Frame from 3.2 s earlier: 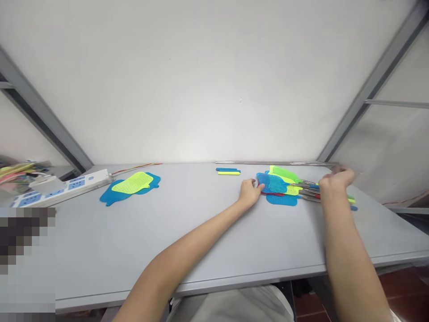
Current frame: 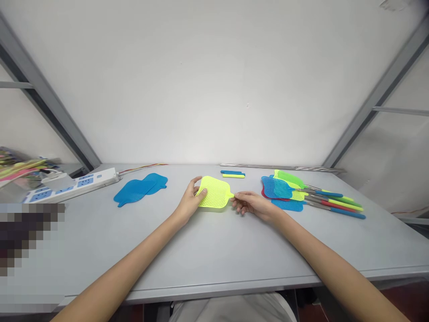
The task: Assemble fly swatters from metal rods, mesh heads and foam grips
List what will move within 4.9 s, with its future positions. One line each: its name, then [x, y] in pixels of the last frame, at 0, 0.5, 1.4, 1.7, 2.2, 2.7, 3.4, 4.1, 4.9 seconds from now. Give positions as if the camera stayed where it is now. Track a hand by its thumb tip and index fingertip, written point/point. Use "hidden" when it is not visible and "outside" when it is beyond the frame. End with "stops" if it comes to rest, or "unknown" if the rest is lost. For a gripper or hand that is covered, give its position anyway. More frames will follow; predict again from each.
neon yellow mesh head: [214, 192] [214, 191] [210, 194] [173, 182] [150, 186] [149, 186] [150, 185] [140, 185] [140, 185]
long metal rod: hidden hidden hidden hidden [281, 168] [283, 169] [285, 147] [277, 154] [271, 211]
left hand: [208, 188]/[204, 178] [211, 190]/[204, 175] [207, 190]/[201, 177] [169, 177]/[165, 169] [143, 183]/[138, 180] [142, 183]/[134, 183] [143, 179]/[129, 183] [164, 170]/[154, 160] [220, 204]/[212, 211]
right hand: [235, 195]/[231, 202] [236, 194]/[233, 201] [243, 178]/[240, 182] [260, 167]/[261, 167] [263, 168]/[264, 168] [262, 170]/[262, 170] [277, 144]/[279, 146] [248, 152]/[248, 158] [226, 205]/[227, 215]

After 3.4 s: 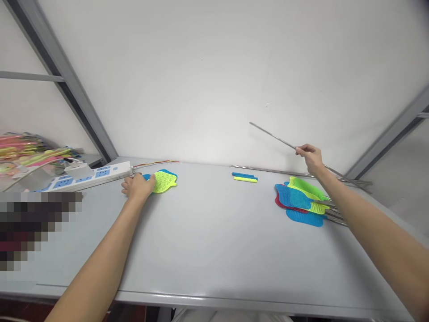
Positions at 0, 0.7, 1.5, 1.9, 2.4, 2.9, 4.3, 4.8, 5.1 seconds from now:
long metal rod: [305, 152] [301, 161] [289, 224] [288, 232] [295, 241] [302, 239] [307, 242] stops
left hand: [155, 175]/[142, 177] [177, 167]/[168, 156] [231, 209]/[222, 215] [233, 218]/[223, 224] [237, 220]/[226, 226] [237, 220]/[225, 226] [234, 216]/[215, 225] [238, 219]/[215, 227] [238, 218]/[216, 228]
right hand: [296, 149]/[298, 151] [266, 156]/[266, 162] [239, 211]/[238, 221] [229, 216]/[236, 224] [232, 217]/[239, 224] stops

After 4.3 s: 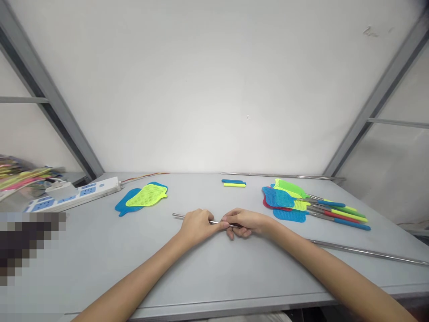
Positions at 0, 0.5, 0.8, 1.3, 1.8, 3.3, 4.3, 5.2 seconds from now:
long metal rod: [290, 236] [289, 235] [291, 235] [291, 234] [293, 235] [290, 234] [291, 233] [268, 200]
left hand: [225, 221]/[207, 232] [229, 223]/[208, 234] [228, 223]/[209, 235] [229, 223]/[211, 234] [229, 223]/[212, 235] [230, 225]/[216, 235] [227, 225]/[214, 233] [215, 204]/[204, 215]
right hand: [224, 221]/[229, 228] [224, 221]/[229, 228] [224, 222]/[230, 229] [225, 221]/[230, 229] [224, 221]/[230, 228] [223, 222]/[230, 229] [227, 217]/[228, 229] [225, 216]/[218, 227]

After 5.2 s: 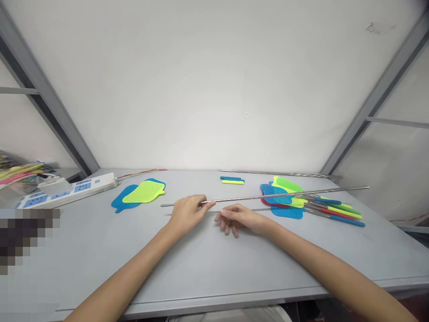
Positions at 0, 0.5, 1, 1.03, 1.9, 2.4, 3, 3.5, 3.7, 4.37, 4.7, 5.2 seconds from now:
long metal rod: [267, 197] [288, 203] [285, 201] [285, 201] [299, 206] [301, 214] [300, 212] [299, 210] [298, 209] [299, 207] [299, 206] [292, 198]
left hand: [213, 201]/[202, 212] [219, 206]/[210, 216] [214, 205]/[221, 206] [214, 205]/[220, 207] [207, 202]/[199, 214] [209, 204]/[202, 215] [211, 204]/[205, 214] [212, 205]/[207, 215] [213, 205]/[207, 215] [215, 207]/[210, 217] [216, 209]/[212, 218] [217, 208]/[214, 218]
right hand: [223, 212]/[216, 223] [228, 200]/[221, 213] [229, 197]/[223, 215] [230, 197]/[224, 215] [232, 197]/[228, 219] [232, 200]/[226, 224] [233, 200]/[227, 223] [234, 200]/[228, 223] [233, 200]/[227, 222] [234, 201]/[227, 223] [234, 201]/[226, 224] [232, 199]/[226, 219]

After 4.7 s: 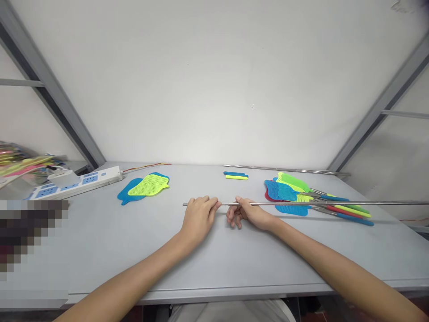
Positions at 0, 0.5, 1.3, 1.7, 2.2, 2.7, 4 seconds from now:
long metal rod: [304, 203] [297, 195] [288, 196] [289, 196] [273, 192] stops
left hand: [219, 203]/[215, 213] [220, 203]/[217, 212] [223, 211]/[220, 205] [220, 212]/[221, 205] [217, 212]/[217, 220] [216, 208]/[217, 213] [215, 214]/[213, 222]
right hand: [237, 197]/[229, 219] [235, 194]/[228, 213] [235, 195]/[228, 206] stops

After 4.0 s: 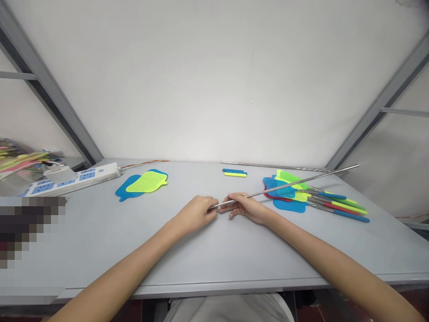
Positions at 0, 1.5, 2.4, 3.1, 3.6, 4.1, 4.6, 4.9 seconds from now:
long metal rod: [271, 190] [300, 205] [299, 199] [293, 203] [293, 204] [292, 208] [292, 216] [291, 220]
left hand: [214, 211]/[211, 218] [211, 211]/[215, 215] [216, 211]/[224, 212] [222, 203]/[222, 203] [220, 201]/[222, 203] [218, 197]/[214, 200] [219, 203]/[215, 209] [219, 204]/[215, 211]
right hand: [230, 195]/[225, 204] [232, 200]/[227, 218] [230, 198]/[228, 219] [229, 196]/[226, 213] [229, 195]/[226, 212] [230, 192]/[226, 211] [232, 197]/[227, 222] [231, 199]/[225, 224]

